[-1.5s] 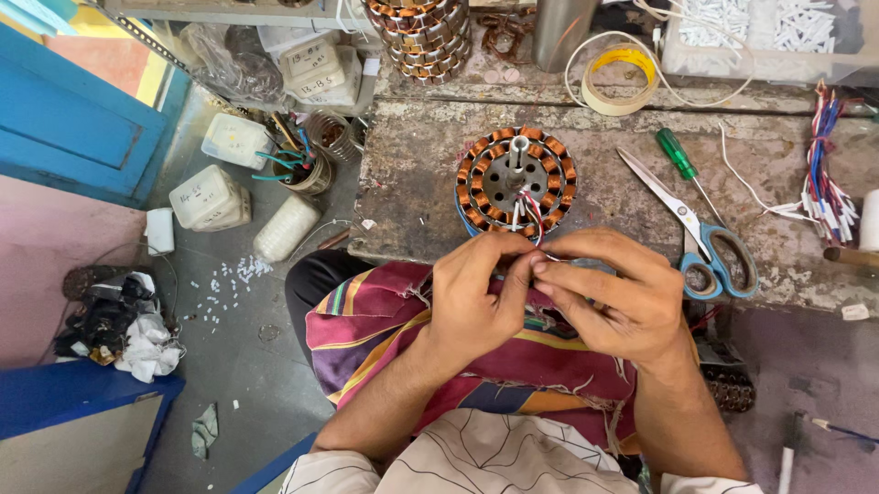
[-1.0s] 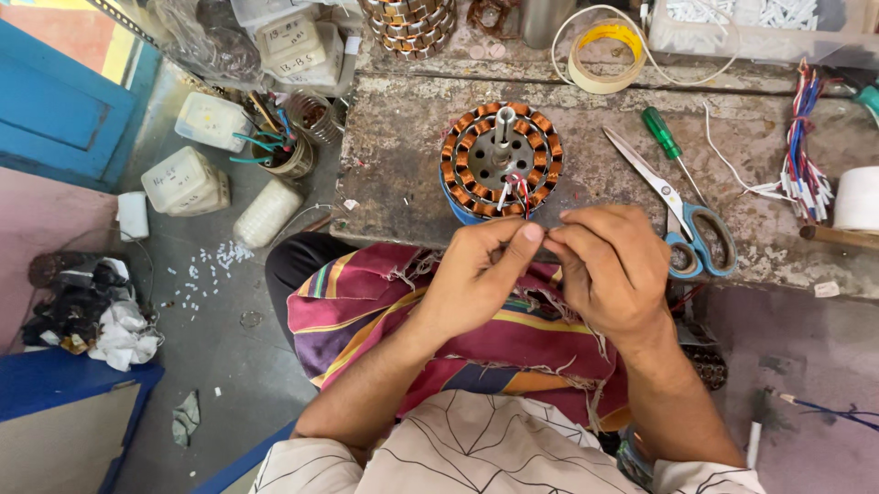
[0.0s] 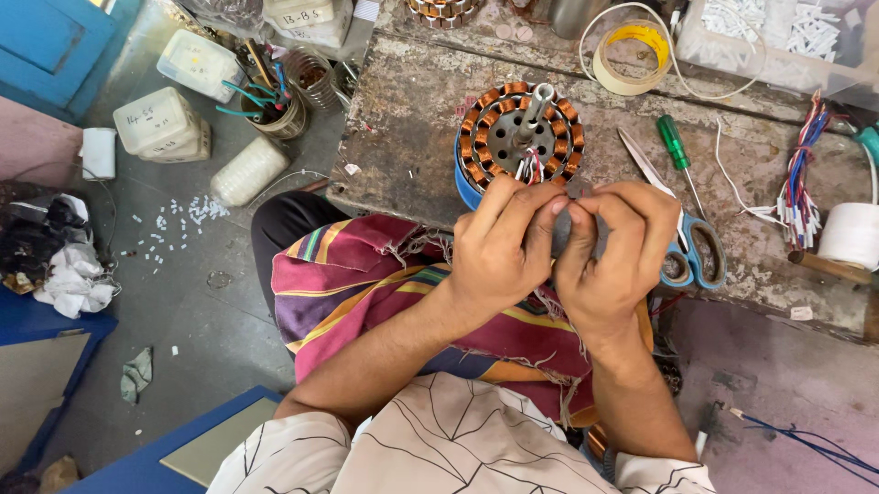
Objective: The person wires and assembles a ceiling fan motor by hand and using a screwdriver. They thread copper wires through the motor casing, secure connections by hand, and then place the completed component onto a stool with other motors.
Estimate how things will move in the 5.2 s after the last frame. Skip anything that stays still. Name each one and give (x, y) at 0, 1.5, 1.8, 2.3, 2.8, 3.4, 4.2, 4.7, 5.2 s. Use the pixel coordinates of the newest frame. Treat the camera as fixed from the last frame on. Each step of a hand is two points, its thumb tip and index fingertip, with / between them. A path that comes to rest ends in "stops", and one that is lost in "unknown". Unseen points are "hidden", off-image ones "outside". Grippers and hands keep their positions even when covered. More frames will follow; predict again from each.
left hand: (557, 197)/(556, 189) (554, 209)/(555, 194) (554, 210)/(556, 195) (553, 216)/(554, 203) (546, 212)/(548, 195) (548, 217)/(553, 203) stops
right hand: (575, 198)/(591, 197) (572, 208)/(599, 192) (577, 208)/(585, 200) (585, 220)/(597, 201) (565, 206)/(569, 198) (573, 212)/(582, 197) (568, 230)/(581, 221) (563, 222)/(573, 216) (565, 220)/(576, 211)

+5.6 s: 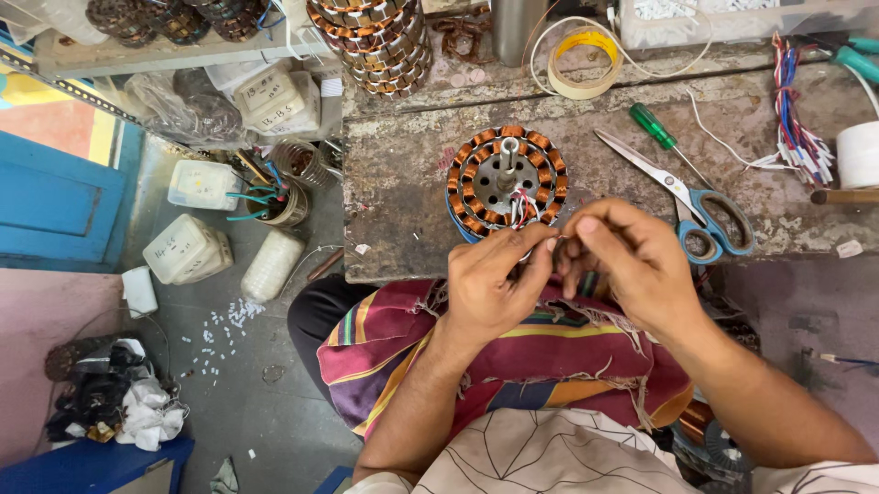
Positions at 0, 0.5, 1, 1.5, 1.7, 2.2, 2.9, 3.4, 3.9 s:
copper-wound fan motor stator with lead wires: (507, 182) (507, 182) (507, 182) (507, 182) (507, 182) (507, 182) (493, 204) (494, 200) (491, 197)
thin copper pull wire: (564, 237) (563, 238) (558, 232) hidden hidden hidden hidden outside hidden
left hand: (549, 241)/(550, 227) (552, 246)/(545, 232) (544, 239)/(542, 231) (558, 243)/(557, 222) (555, 232)/(552, 215) (499, 102)/(523, 125) (544, 18)/(505, 51) (537, 33)/(512, 39) (506, 23)/(500, 62)
right hand: (589, 227)/(572, 237) (574, 237)/(576, 231) (577, 225)/(564, 224) (584, 200)/(592, 189) (582, 224)/(572, 209) (591, 199)/(612, 178) (534, 212)/(516, 197) (533, 221)/(523, 191) (549, 201)/(526, 198)

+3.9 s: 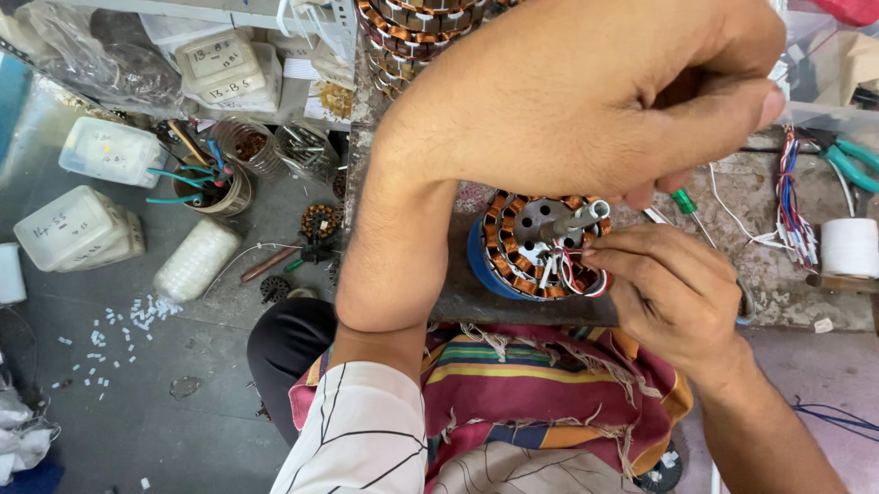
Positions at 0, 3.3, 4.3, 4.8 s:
copper-wound fan motor stator with lead wires: (545, 239) (530, 234) (589, 241) (664, 214)
left hand: (737, 86)/(683, 121) (689, 15)/(670, 33) (618, 240)/(648, 181) (694, 165)/(677, 153)
right hand: (614, 255)/(598, 251) (579, 282)/(563, 238) (518, 265)/(613, 178) (616, 233)/(644, 203)

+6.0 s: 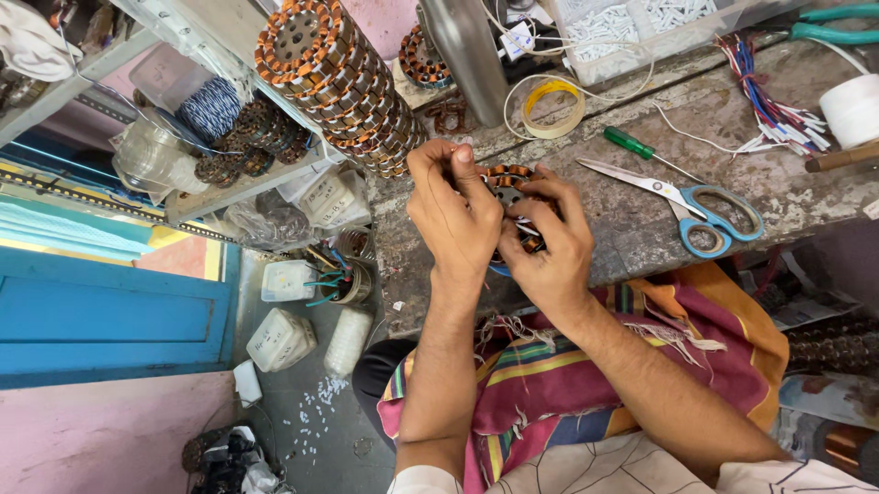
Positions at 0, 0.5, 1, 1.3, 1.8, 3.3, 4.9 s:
copper-wound fan motor stator with lead wires: (514, 214) (514, 212) (515, 212) (514, 219) (517, 223) (516, 243) (517, 244)
thin copper pull wire: hidden (459, 180) (490, 240) (509, 277) (498, 290) (554, 333) hidden
left hand: (465, 145)/(457, 150) (489, 154)/(477, 162) (498, 164)/(484, 166) (486, 156)/(474, 160) (486, 156)/(475, 169) (501, 186)/(488, 192) (512, 204)/(516, 192)
right hand: (508, 223)/(514, 210) (515, 224)/(515, 209) (519, 225)/(522, 214) (515, 235)/(525, 212) (520, 230)/(527, 217) (532, 286)/(522, 250) outside

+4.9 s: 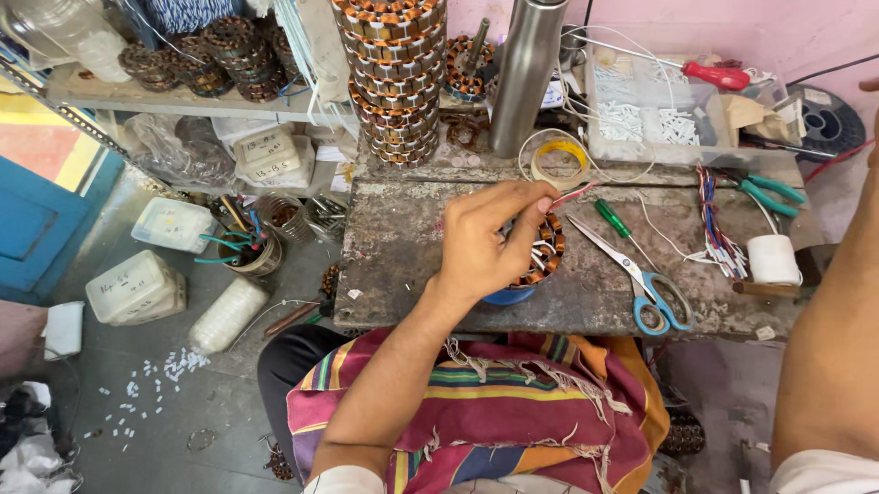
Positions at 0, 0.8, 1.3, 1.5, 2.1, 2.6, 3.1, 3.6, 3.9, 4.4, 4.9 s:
copper-wound fan motor stator with lead wires: (519, 242) (507, 246) (507, 246) (507, 246) (507, 246) (507, 246) (507, 246) (507, 246) (496, 257) (478, 264) (147, 482)
thin copper pull wire: hidden (512, 171) (525, 178) (523, 175) (498, 199) (516, 208) (514, 200) hidden hidden hidden hidden
left hand: (545, 198)/(551, 190) (515, 189)/(511, 176) (542, 195)/(516, 141) (540, 198)/(507, 123) (530, 214)/(521, 158) (547, 221)/(536, 163) (544, 212)/(531, 169) (514, 202)/(487, 172) (521, 243)/(500, 208) (434, 286)/(419, 257) (182, 478)/(158, 478)
right hand: (844, 55)/(846, 45) (656, 205)/(663, 205) (634, 236)/(642, 222) (613, 263)/(618, 246) (565, 272)/(570, 250) (562, 215)/(583, 203) (569, 227)/(578, 201) (591, 255)/(599, 253) (733, 277)/(738, 279) (500, 398)/(503, 387) (341, 413)/(301, 371)

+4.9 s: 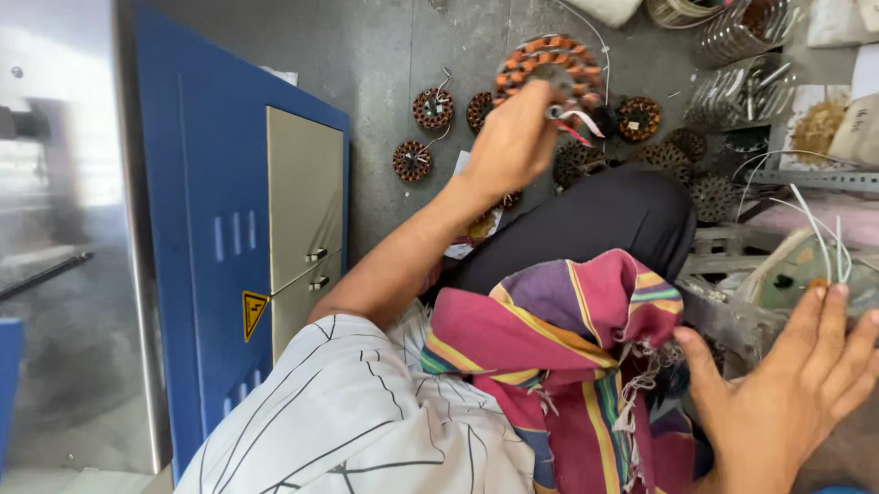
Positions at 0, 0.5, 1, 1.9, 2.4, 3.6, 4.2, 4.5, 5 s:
copper-wound fan motor stator with lead wires: (549, 85) (454, 126) (465, 141) (496, 155) hidden hidden hidden hidden hidden
copper-wound fan motor stator with white tag: (412, 161) (412, 161) (412, 161) (412, 201) (475, 181) outside outside outside outside
left hand: (548, 122)/(555, 98) (459, 130)/(452, 115) (462, 162)/(452, 141) (415, 197)/(405, 203) (502, 218)/(493, 214) outside outside outside outside
right hand: (696, 338)/(808, 313) (642, 305)/(681, 289) (553, 276)/(544, 270) (755, 387)/(809, 372) (693, 342)/(723, 319) outside outside outside outside

